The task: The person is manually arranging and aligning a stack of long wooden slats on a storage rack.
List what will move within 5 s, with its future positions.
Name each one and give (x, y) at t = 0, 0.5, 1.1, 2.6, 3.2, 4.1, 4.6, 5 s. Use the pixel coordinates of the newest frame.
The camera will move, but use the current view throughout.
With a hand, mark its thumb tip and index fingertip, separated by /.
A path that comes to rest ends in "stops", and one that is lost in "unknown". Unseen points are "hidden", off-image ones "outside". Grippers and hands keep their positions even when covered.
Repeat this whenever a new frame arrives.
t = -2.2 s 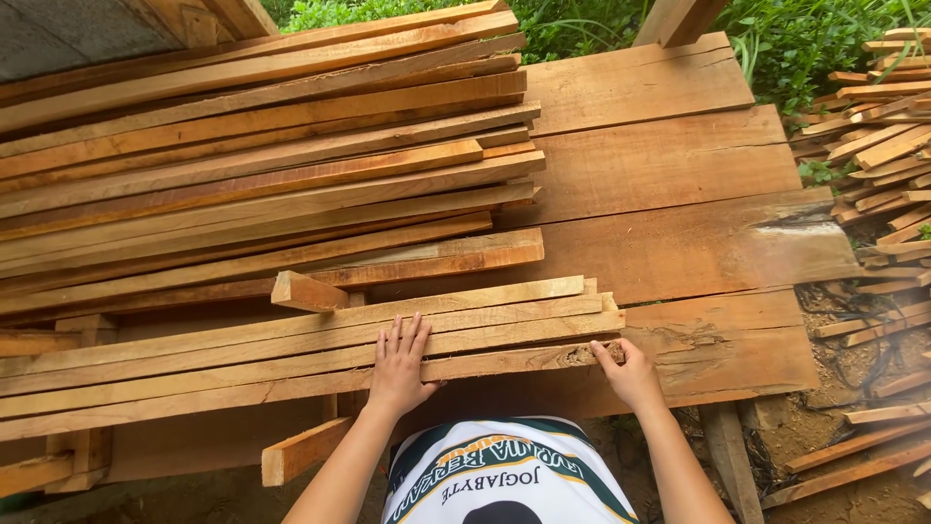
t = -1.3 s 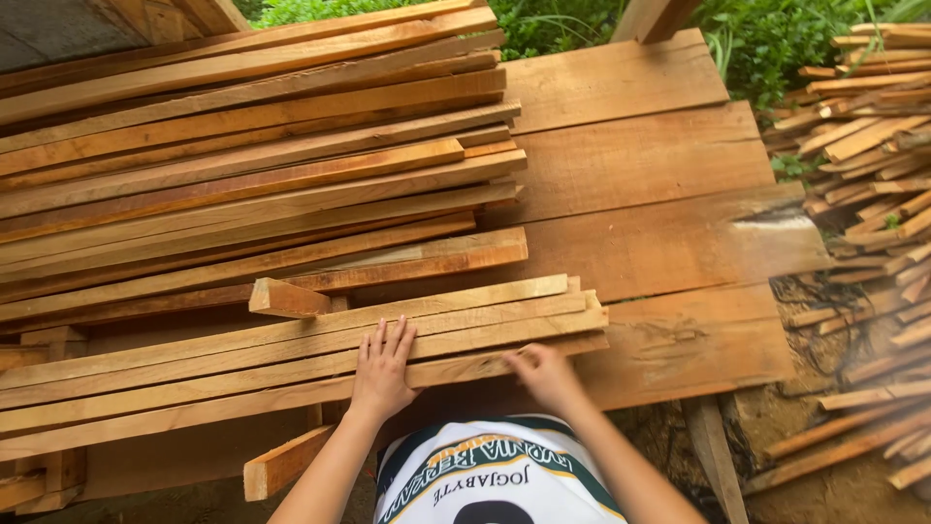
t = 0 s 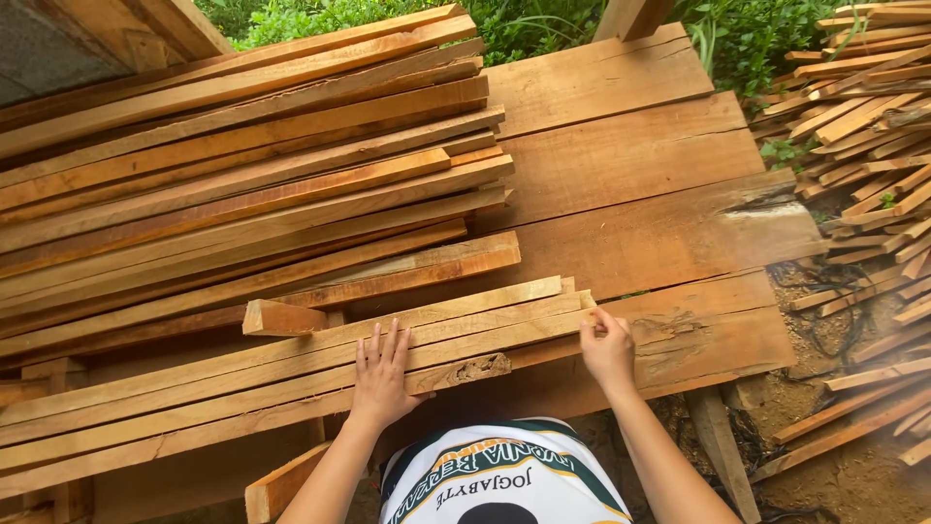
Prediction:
bundle of long wooden slats: (298, 376) (296, 381) (293, 380) (293, 379) (275, 390) (278, 380) (305, 374) (313, 373)
left hand: (431, 398)/(407, 331) (427, 399)/(412, 331) (424, 398)/(411, 334) (423, 405)/(420, 421) (422, 394)/(444, 390) (363, 377)/(389, 371) (393, 377)/(423, 376) (448, 411)/(445, 404)
right hand: (582, 324)/(595, 311) (577, 324)/(600, 305) (556, 313)/(556, 303) (495, 302)/(499, 279) (440, 321)/(476, 316) (402, 337)/(428, 317) (455, 306)/(461, 286) (597, 289)/(617, 274)

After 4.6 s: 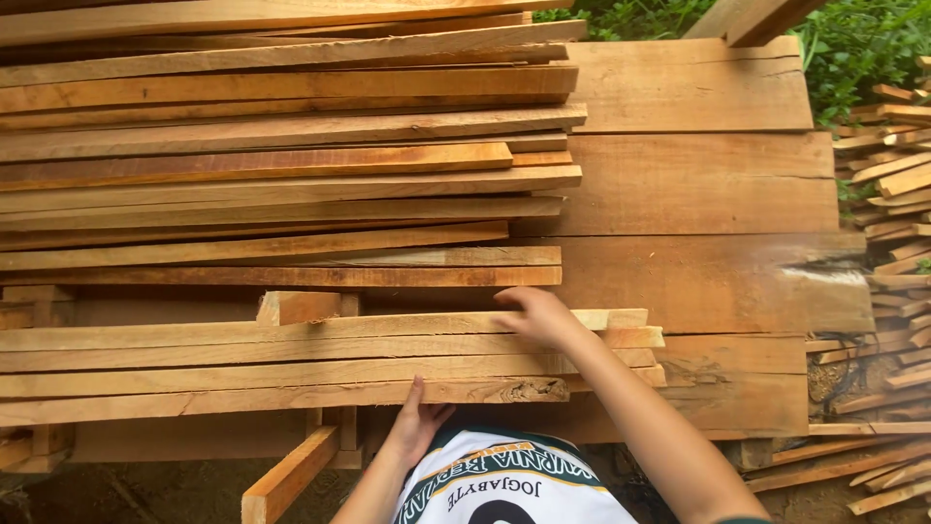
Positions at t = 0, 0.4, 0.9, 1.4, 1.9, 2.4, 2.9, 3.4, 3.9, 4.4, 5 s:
bundle of long wooden slats: (323, 360) (329, 354) (315, 360) (320, 366) (294, 371) (288, 377) (285, 373) (295, 370) stops
left hand: (414, 379)/(439, 375) (465, 426)/(460, 412) (449, 438)/(449, 418) (468, 419)/(429, 342) (397, 403)/(375, 339) (431, 406)/(396, 336) (430, 379)/(409, 346) (443, 360)/(426, 336) (440, 355)/(431, 337) (442, 354)/(433, 337) (444, 348)/(435, 334)
right hand: (492, 320)/(499, 295) (640, 327)/(662, 314) (630, 317)/(652, 313) (622, 318)/(635, 314) (555, 330)/(571, 316) (604, 315)/(590, 314) (573, 315)/(560, 324) (579, 327)/(565, 322) (570, 355)/(566, 322) (574, 354)/(579, 310) (626, 368)/(592, 353)

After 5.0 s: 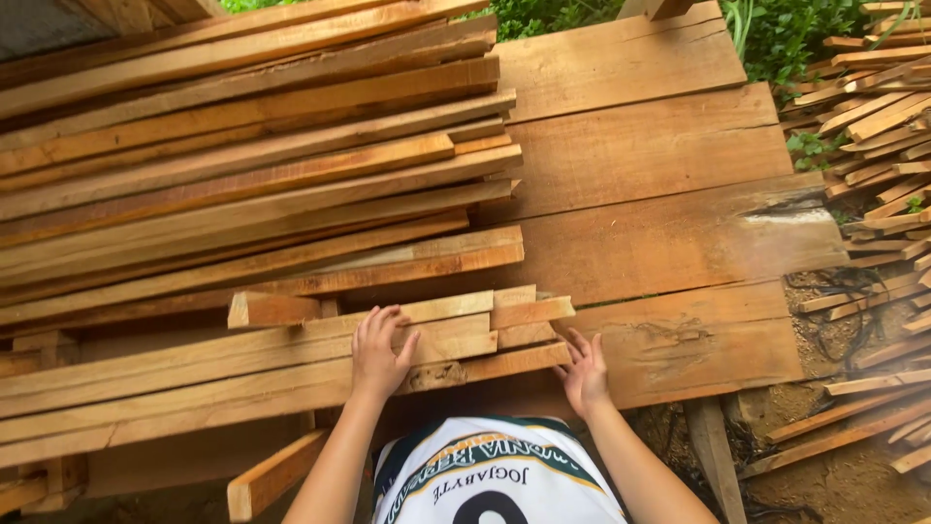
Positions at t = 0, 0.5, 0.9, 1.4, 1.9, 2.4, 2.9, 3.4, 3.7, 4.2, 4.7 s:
left hand: (417, 334)/(408, 322) (390, 345)/(378, 330) (395, 342)/(382, 327) (419, 346)/(405, 330) (419, 344)/(404, 328) (404, 341)/(391, 323) (402, 338)/(392, 324) (400, 334)/(393, 323) (402, 332)/(394, 322) stops
right hand: (601, 333)/(571, 327) (515, 335)/(508, 330) (518, 333)/(512, 329) (564, 326)/(557, 323) (587, 322)/(605, 309) (540, 341)/(558, 323) (562, 314)/(576, 301) (553, 324)/(568, 297) (550, 302)/(548, 299) (547, 304)/(555, 283) (553, 301)/(560, 283)

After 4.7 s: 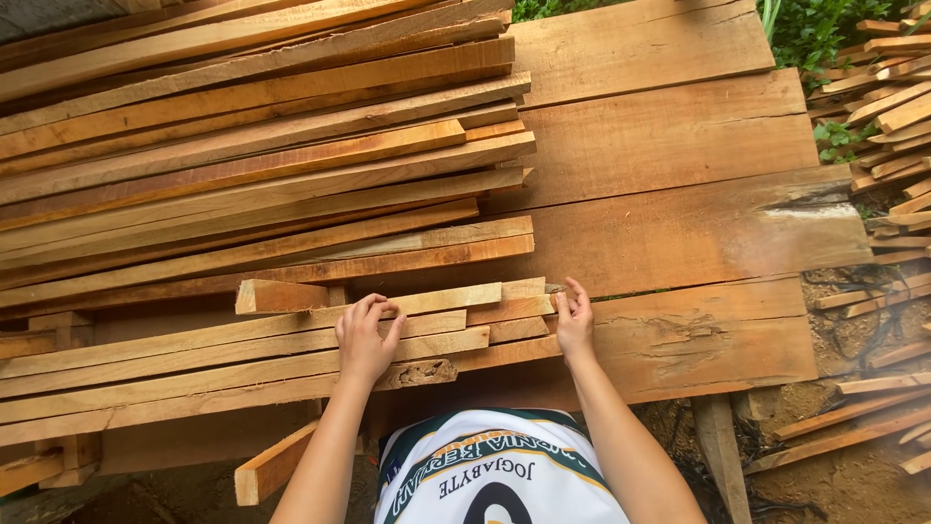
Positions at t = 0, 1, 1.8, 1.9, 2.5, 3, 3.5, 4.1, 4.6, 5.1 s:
right hand: (559, 294)/(567, 275) (560, 318)/(566, 296) (549, 302)/(566, 276) (550, 299)/(564, 274) (559, 297)/(565, 282) (562, 269)/(544, 271) (553, 317)/(574, 288) (590, 289)/(576, 288) (571, 284)/(555, 278) (564, 357)/(565, 337)

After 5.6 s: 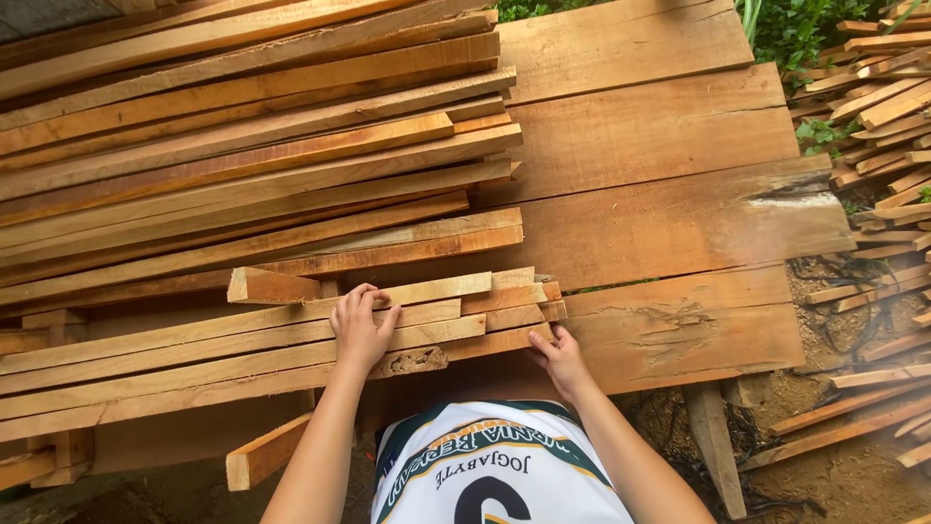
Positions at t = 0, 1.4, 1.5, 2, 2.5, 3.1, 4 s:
right hand: (529, 334)/(535, 321) (560, 348)/(567, 326) (548, 351)/(555, 328) (537, 350)/(559, 329) (556, 347)/(575, 328) (562, 351)/(590, 322) (551, 334)/(568, 308)

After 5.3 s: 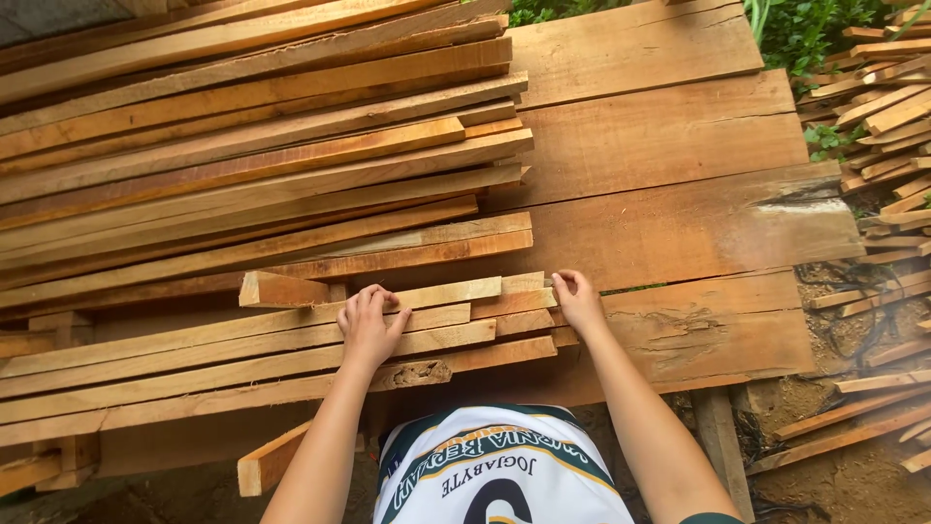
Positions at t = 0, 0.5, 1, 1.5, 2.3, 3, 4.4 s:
left hand: (407, 312)/(395, 305) (419, 308)/(397, 281) (446, 308)/(437, 284) (450, 301)/(440, 283) (448, 299)/(438, 286) (448, 301)/(440, 286) (459, 310)/(443, 282)
right hand: (550, 278)/(556, 273) (531, 279)/(530, 279) (560, 269)/(559, 270) (551, 256)/(542, 269) (546, 266)/(544, 271) (558, 257)/(566, 262) (564, 270)/(570, 271)

